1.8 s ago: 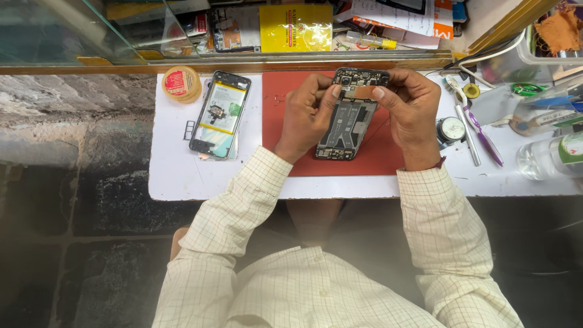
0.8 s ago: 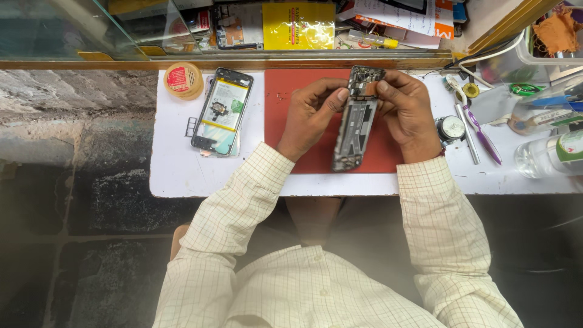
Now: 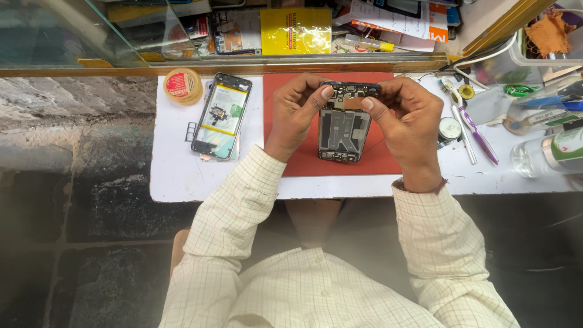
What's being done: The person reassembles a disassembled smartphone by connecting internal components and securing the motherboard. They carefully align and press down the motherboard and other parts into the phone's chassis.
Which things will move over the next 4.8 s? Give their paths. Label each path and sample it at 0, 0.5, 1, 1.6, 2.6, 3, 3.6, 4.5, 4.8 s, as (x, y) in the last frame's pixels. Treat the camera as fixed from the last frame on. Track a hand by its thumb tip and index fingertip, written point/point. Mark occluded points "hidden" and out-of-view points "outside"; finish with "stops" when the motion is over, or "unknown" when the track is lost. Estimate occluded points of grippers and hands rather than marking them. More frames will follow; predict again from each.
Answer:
open smartphone chassis with motherboard: (346, 124) (346, 122) (345, 121) (348, 125) (356, 130) (351, 125) (376, 133) (378, 109) (378, 107)
left hand: (328, 91)/(331, 89) (338, 97)/(339, 89) (337, 95)/(339, 88) (339, 101)/(344, 90) (348, 118)/(351, 99) (338, 97)/(342, 93) (342, 108)/(331, 81) (338, 110)/(343, 103) (337, 107)/(342, 104)
right hand: (365, 101)/(370, 93) (371, 90)/(372, 77) (369, 85)/(371, 79) (374, 100)/(376, 86) (388, 102)/(385, 97) (372, 105)/(370, 91) (366, 93)/(359, 81) (454, 97)/(418, 102) (428, 108)/(419, 101)

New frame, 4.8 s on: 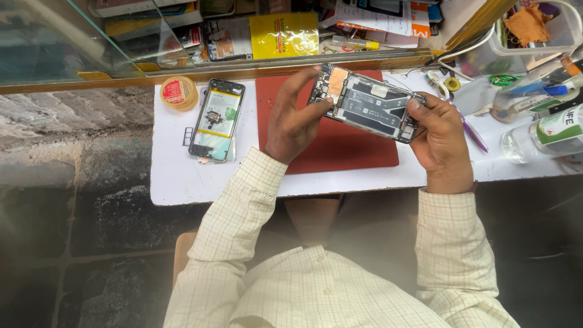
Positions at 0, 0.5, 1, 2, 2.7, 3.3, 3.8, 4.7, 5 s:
open smartphone chassis with motherboard: (366, 104) (333, 86) (324, 87) (322, 95) stops
left hand: (326, 105)/(330, 102) (311, 87)/(312, 68) (312, 77)/(312, 51) (316, 84)/(300, 52) (333, 120)/(346, 113) (321, 133)/(338, 125) (324, 138)/(333, 130) (328, 139)/(339, 131) (332, 138)/(337, 135)
right hand: (415, 103)/(407, 96) (364, 114)/(362, 102) (362, 105)/(354, 98) (359, 106)/(356, 106) (360, 107)/(357, 109) (371, 109)/(368, 114) (369, 117)/(368, 123) (356, 108)/(357, 108) (353, 111)/(354, 107)

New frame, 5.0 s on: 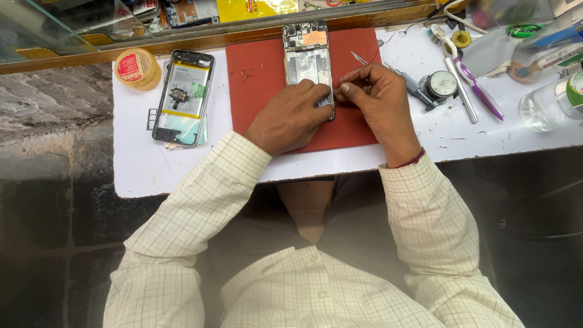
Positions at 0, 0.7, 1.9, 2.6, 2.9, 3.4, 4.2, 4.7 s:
open smartphone chassis with motherboard: (308, 71) (309, 71) (303, 79) (307, 91) (305, 91) (310, 92) (313, 94) (316, 96)
left hand: (321, 118)/(327, 114) (324, 118)/(330, 111) (259, 63)/(202, 40) (318, 60)/(317, 58) (318, 62)/(315, 59) (318, 64)/(314, 64) (322, 66)/(317, 64) (322, 73)/(321, 69)
right hand: (345, 85)/(345, 80) (337, 93)/(342, 76) (343, 80)/(343, 63) (340, 67)/(337, 49) (341, 66)/(338, 51) (345, 64)/(337, 51) (343, 67)/(335, 57) (346, 70)/(339, 63)

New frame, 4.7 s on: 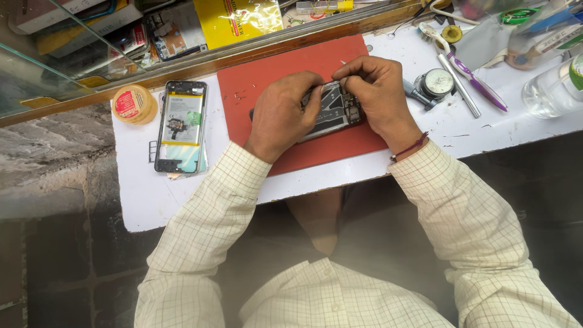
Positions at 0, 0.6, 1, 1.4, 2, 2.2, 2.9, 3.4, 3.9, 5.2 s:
left hand: (322, 89)/(320, 85) (315, 95)/(316, 91) (314, 98)/(327, 84) (318, 99)/(328, 87) (322, 99)/(329, 88) (325, 100)/(328, 89) (307, 90)/(319, 81) (315, 88)/(314, 85) (312, 87)/(318, 74) (304, 100)/(314, 87)
right hand: (346, 81)/(337, 76) (344, 79)/(339, 72) (343, 79)/(338, 75) (342, 80)/(339, 75) (343, 80)/(338, 75) (343, 81)/(341, 75) (346, 75)/(345, 69) (347, 76)/(345, 68) (348, 75)/(346, 68) (341, 74)/(336, 68)

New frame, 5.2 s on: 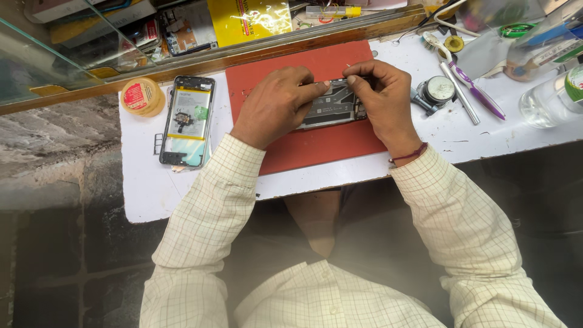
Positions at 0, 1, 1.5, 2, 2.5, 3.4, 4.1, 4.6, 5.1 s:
open smartphone chassis with motherboard: (318, 107) (321, 102) (318, 103) (317, 103) (318, 103) (327, 98) (331, 93) (333, 90) (331, 86)
left hand: (314, 101)/(324, 89) (309, 88)/(314, 77) (313, 91)/(309, 51) (313, 92)/(310, 51) (310, 90)/(310, 44) (307, 87)/(308, 56) (301, 68)/(297, 66) (308, 72)/(297, 59) (309, 70)/(304, 58)
right hand: (350, 78)/(346, 72) (343, 79)/(347, 75) (341, 80)/(347, 78) (333, 83)/(340, 81) (327, 81)/(336, 80) (326, 76)/(344, 77) (330, 66)/(348, 69) (325, 65)/(350, 70) (323, 66)/(352, 67)

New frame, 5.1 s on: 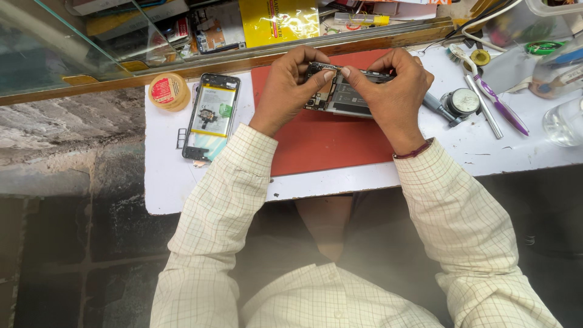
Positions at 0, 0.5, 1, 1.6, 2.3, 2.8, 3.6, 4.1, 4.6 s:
open smartphone chassis with motherboard: (351, 92) (349, 93) (341, 94) (326, 92) stops
left hand: (330, 75)/(326, 63) (323, 66)/(324, 66) (320, 60)/(322, 57) (320, 59)/(312, 42) (302, 45)/(309, 31) (305, 53)/(301, 44) (297, 57)/(296, 46) (306, 56)/(308, 50) (308, 61)/(299, 36)
right hand: (344, 72)/(372, 75) (343, 73)/(371, 76) (347, 70)/(360, 76) (334, 66)/(338, 56) (329, 56)/(326, 52) (326, 59)/(322, 53) (325, 60)/(320, 50) stops

